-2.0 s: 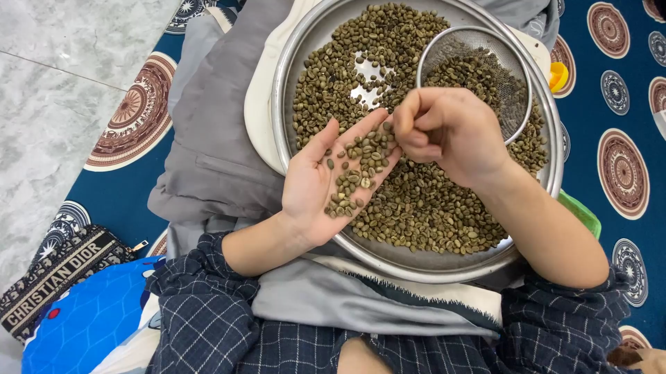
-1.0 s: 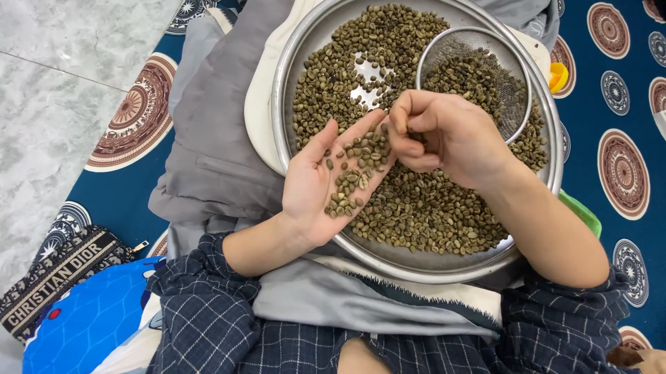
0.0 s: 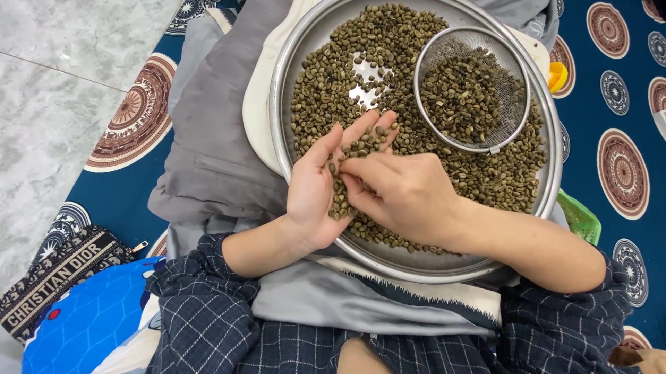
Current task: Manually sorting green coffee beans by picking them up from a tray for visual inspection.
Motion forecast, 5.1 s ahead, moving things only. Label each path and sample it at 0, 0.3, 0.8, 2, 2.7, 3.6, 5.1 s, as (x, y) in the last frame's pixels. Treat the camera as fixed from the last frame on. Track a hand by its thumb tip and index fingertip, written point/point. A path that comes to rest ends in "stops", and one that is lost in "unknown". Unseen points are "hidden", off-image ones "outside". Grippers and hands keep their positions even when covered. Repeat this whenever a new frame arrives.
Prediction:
handful of green coffee beans: (347, 167) (354, 169) (352, 169) (354, 162) (355, 163) (351, 157) (359, 161)
left hand: (336, 130)/(378, 112) (332, 125)/(377, 108) (330, 123)/(377, 104) (326, 123)/(370, 102) (328, 124)/(376, 103) (330, 130)/(367, 102) (324, 123)/(377, 106)
right hand: (353, 180)/(346, 166) (402, 120)/(397, 127) (370, 184)/(355, 185) (374, 204)/(359, 196) (399, 152)/(393, 164) (354, 201)/(343, 188) (419, 135)/(414, 148)

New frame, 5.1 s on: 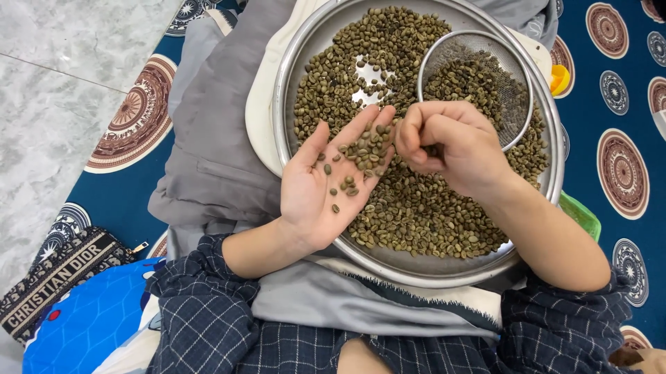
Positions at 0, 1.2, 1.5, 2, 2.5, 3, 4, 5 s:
handful of green coffee beans: (359, 161) (354, 173) (349, 172) (363, 167) (365, 158) (352, 158) (351, 162) (357, 161)
left hand: (324, 124)/(377, 107) (334, 129)/(382, 117) (336, 128)/(381, 117) (344, 124)/(385, 117) (337, 113)/(385, 105) (322, 115)/(372, 104) (330, 114)/(372, 106) (332, 121)/(375, 112)
right hand: (419, 136)/(414, 148) (377, 157)/(359, 143) (368, 157)/(355, 142) (383, 135)/(374, 135) (454, 50)/(446, 72) (388, 145)/(370, 142) (378, 156)/(375, 150) (390, 118)/(370, 128)

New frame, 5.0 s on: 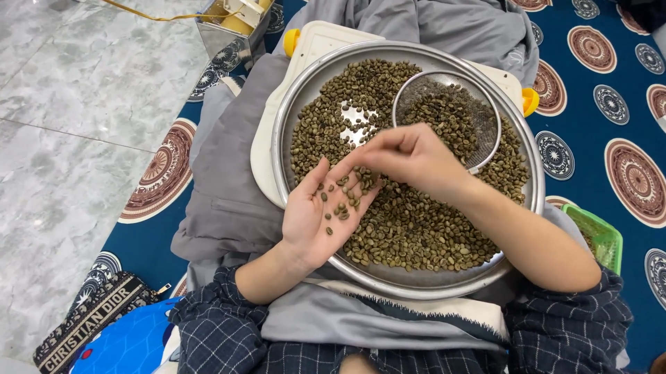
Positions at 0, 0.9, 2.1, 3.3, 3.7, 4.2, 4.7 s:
handful of green coffee beans: (350, 194) (338, 180) hidden hidden hidden hidden hidden
left hand: (323, 162)/(361, 151) (301, 149)/(345, 133) (309, 163)/(319, 121) (336, 170)/(362, 164) (331, 161)/(348, 165) (337, 159)/(367, 143) (328, 158)/(357, 147)
right hand: (368, 155)/(353, 165) (362, 196)/(349, 189) (380, 120)/(378, 85) (327, 181)/(339, 187) (321, 187)/(328, 186) (377, 139)/(372, 132) (374, 162)/(360, 156)

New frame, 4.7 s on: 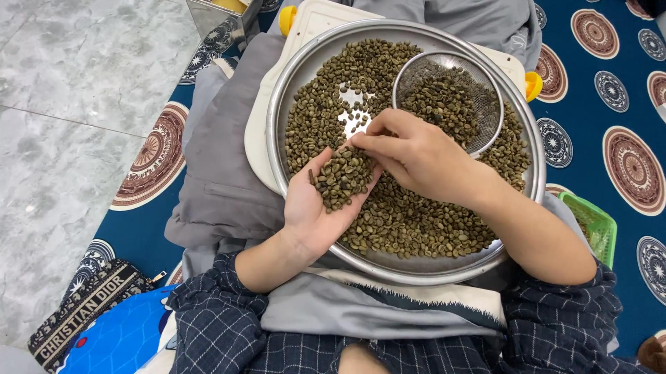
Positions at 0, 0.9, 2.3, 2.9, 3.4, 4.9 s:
left hand: (324, 145)/(354, 133) (325, 142)/(358, 130) (334, 143)/(369, 130) (329, 154)/(352, 145) (332, 146)/(365, 132) (319, 140)/(355, 124)
right hand: (372, 149)/(358, 142) (379, 143)/(372, 139) (388, 123)/(367, 133) (367, 157)/(363, 156) (397, 121)/(374, 122) (356, 172)/(344, 166)

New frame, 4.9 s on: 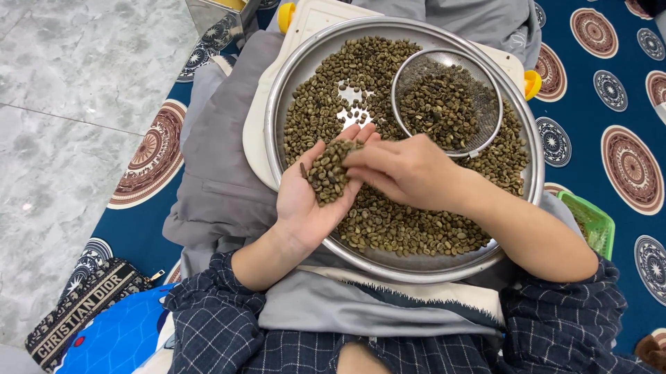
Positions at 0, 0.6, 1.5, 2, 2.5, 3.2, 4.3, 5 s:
left hand: (319, 139)/(354, 122) (318, 139)/(357, 125) (320, 137)/(358, 124) (320, 137)/(357, 126) (322, 140)/(358, 129) (325, 139)/(364, 126) stops
right hand: (356, 171)/(343, 164) (369, 166)/(351, 153) (365, 162)/(353, 156) (391, 141)/(371, 150) (378, 134)/(369, 143) (364, 174)/(348, 160) (377, 155)/(364, 162) (370, 161)/(362, 164)

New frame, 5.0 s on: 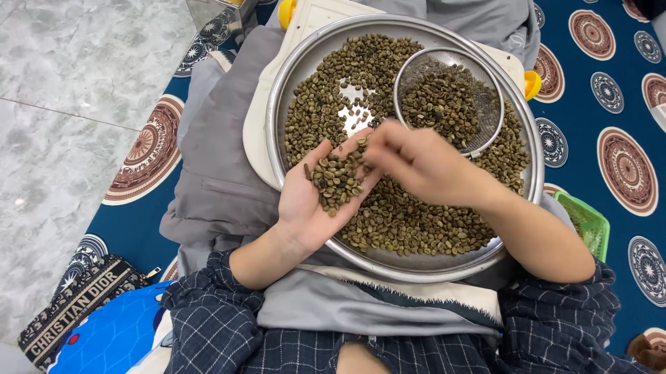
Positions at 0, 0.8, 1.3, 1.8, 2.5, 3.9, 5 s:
right hand: (371, 158)/(362, 162) (365, 161)/(352, 160) (359, 190)/(340, 179) (378, 139)/(371, 159) (336, 191)/(322, 172) (376, 158)/(365, 160) (352, 186)/(338, 176)

